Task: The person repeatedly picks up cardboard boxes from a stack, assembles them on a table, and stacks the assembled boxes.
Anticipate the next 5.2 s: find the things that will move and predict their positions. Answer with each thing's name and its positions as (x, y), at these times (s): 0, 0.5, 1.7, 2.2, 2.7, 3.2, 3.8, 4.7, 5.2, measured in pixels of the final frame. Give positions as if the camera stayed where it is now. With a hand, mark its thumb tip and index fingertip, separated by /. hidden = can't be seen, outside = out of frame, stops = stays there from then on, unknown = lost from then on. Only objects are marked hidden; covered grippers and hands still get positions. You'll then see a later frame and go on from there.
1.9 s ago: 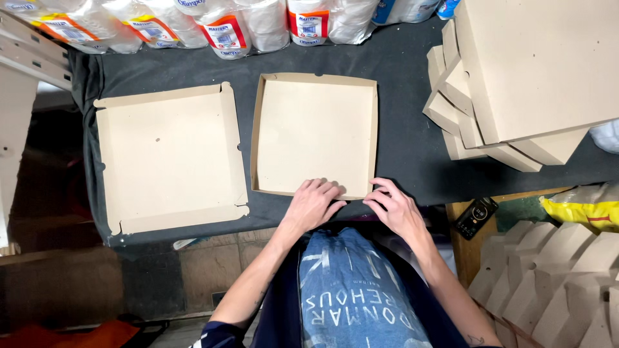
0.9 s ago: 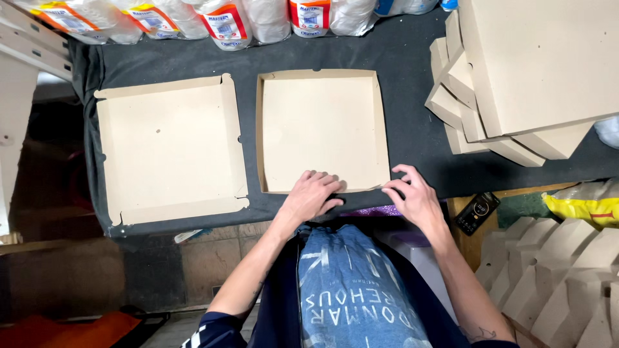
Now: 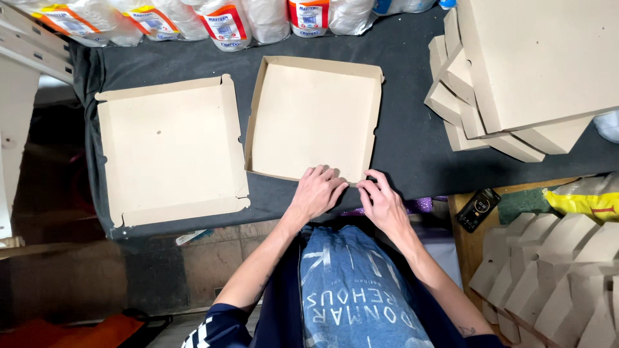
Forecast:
brown cardboard pizza box tray: (314, 120) (316, 122) (303, 123) (323, 124) (326, 113) (314, 120) (326, 128) (328, 144) (327, 155)
left hand: (349, 185)/(341, 186) (335, 197)/(335, 180) (345, 185)/(345, 184) (290, 212)/(294, 189) (303, 197)/(298, 186) (352, 189)/(347, 187) (304, 218)/(311, 188) (293, 207)/(304, 204) (221, 196)/(213, 171)
right hand: (361, 190)/(359, 187) (374, 187)/(374, 185) (354, 189)/(352, 188) (413, 158)/(410, 155) (331, 210)/(327, 205) (362, 194)/(362, 192) (402, 180)/(401, 178) (417, 178)/(382, 159) (383, 166)/(373, 163)

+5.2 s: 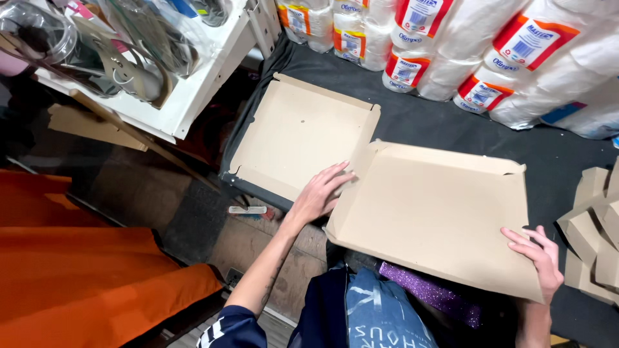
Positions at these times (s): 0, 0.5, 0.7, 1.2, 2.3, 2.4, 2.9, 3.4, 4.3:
brown cardboard pizza box tray: (435, 215) (388, 156) (332, 159) (310, 146) (308, 140) stops
brown cardboard pizza box tray: outside outside outside outside outside outside outside outside (539, 235)
left hand: (347, 198)/(352, 175) (293, 158)/(280, 165) (267, 169)/(255, 147) (249, 147)/(236, 135) (330, 167)/(328, 162) (377, 191)/(377, 185) (606, 280)/(590, 263) outside (417, 205)/(418, 188)
right hand: (527, 256)/(510, 247) (413, 214)/(447, 198) (374, 194)/(400, 165) (331, 168)/(363, 149) (401, 196)/(413, 181) (465, 213)/(469, 206) outside outside (570, 277)/(566, 265)

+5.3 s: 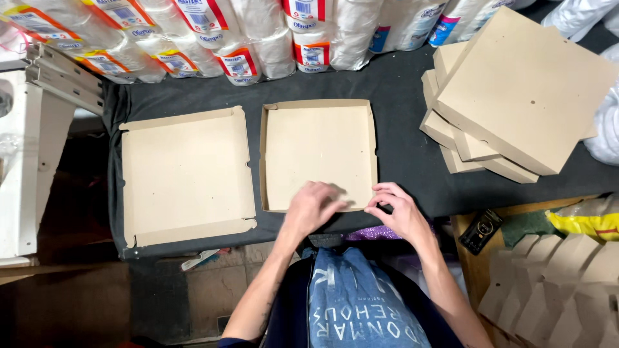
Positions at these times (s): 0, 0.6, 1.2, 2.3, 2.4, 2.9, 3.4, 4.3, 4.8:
brown cardboard pizza box tray: (318, 155) (321, 155) (332, 156) (320, 145) (324, 148) (330, 142) (326, 147) (327, 139) (327, 140)
left hand: (353, 205)/(343, 195) (363, 204)/(357, 209) (293, 236)/(304, 207) (346, 207)/(340, 209) (342, 219)/(339, 205) (317, 220)/(308, 207) (356, 210)/(347, 213) (337, 209)/(329, 209) (349, 207)/(346, 210)
right hand: (368, 209)/(370, 205) (373, 208)/(374, 207) (406, 187)/(408, 186) (364, 214)/(366, 212) (379, 211)/(379, 209) (359, 214)/(360, 210) (359, 215)/(360, 213) (347, 223)/(349, 214) (353, 213)/(358, 213)

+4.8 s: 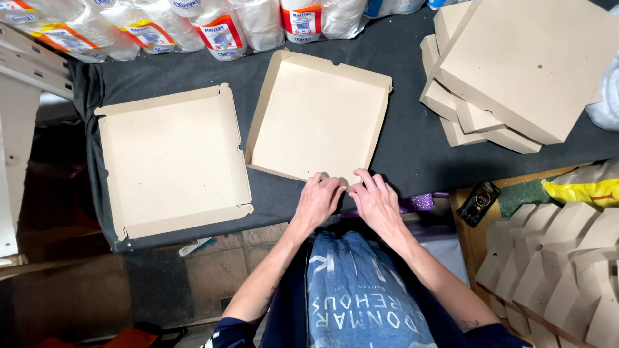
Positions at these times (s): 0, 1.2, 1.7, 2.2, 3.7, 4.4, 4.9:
brown cardboard pizza box tray: (320, 118) (326, 159) (220, 185) (169, 163) (161, 166) (167, 166) (170, 167)
left hand: (346, 188)/(342, 191) (229, 219)/(236, 215) (139, 233)/(112, 207) (99, 183)/(84, 182) (110, 216)/(87, 214) (115, 218)/(106, 217) (137, 189)/(92, 188)
right hand: (350, 193)/(355, 193) (365, 151)/(378, 108) (280, 173)/(281, 141) (214, 163)/(230, 135) (211, 198)/(221, 157) (215, 202)/(222, 170) (219, 188)/(230, 153)

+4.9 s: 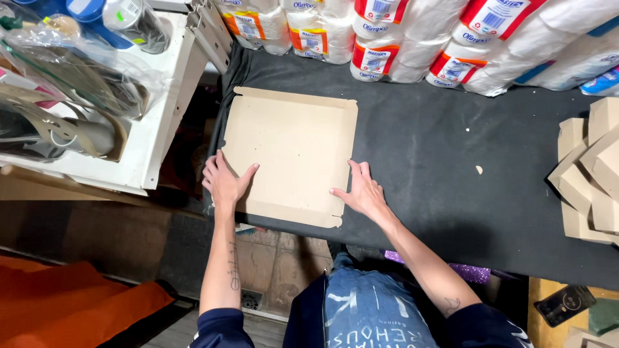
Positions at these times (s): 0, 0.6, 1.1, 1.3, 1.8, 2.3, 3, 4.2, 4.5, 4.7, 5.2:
brown cardboard pizza box tray with dark spot: outside outside outside outside outside outside (498, 191) (421, 172) (408, 169) stops
left hand: (257, 166)/(220, 152) (256, 149)/(227, 145) (253, 151)/(227, 146) (252, 153)/(227, 142) (405, 181)/(390, 154) outside/(582, 149) (505, 212)/(488, 186) (385, 194)/(397, 165) (382, 191)/(403, 165) (454, 232)/(459, 221) (481, 240)/(467, 241)
right hand: (332, 192)/(350, 164) (338, 180)/(351, 163) (339, 183)/(349, 165) (342, 188)/(351, 167) (616, 231)/outside outside (526, 298)/(546, 260) (532, 230)/(538, 201) (490, 229)/(502, 204) (481, 250)/(488, 239) (494, 249)/(495, 247)

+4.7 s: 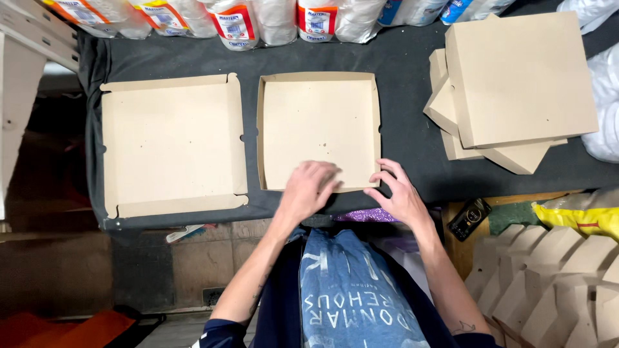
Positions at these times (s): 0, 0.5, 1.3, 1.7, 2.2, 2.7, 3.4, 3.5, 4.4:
brown cardboard pizza box tray with dark spot: (319, 131) (315, 133) (323, 131) (324, 126) (321, 131) (334, 122) (325, 123) (324, 127) (321, 119)
left hand: (337, 183)/(340, 171) (367, 184)/(359, 188) (291, 199)/(284, 190) (344, 193)/(336, 194) (346, 197)/(338, 196) (298, 193)/(294, 184) (346, 193)/(344, 192) (337, 195)/(337, 189) (338, 187)/(334, 188)
right hand: (367, 193)/(371, 182) (378, 189)/(378, 187) (391, 171)/(392, 168) (354, 201)/(357, 198) (371, 200)/(371, 198) (361, 188)/(361, 184) (355, 198)/(356, 198) (368, 201)/(368, 199) (351, 195)/(353, 193)

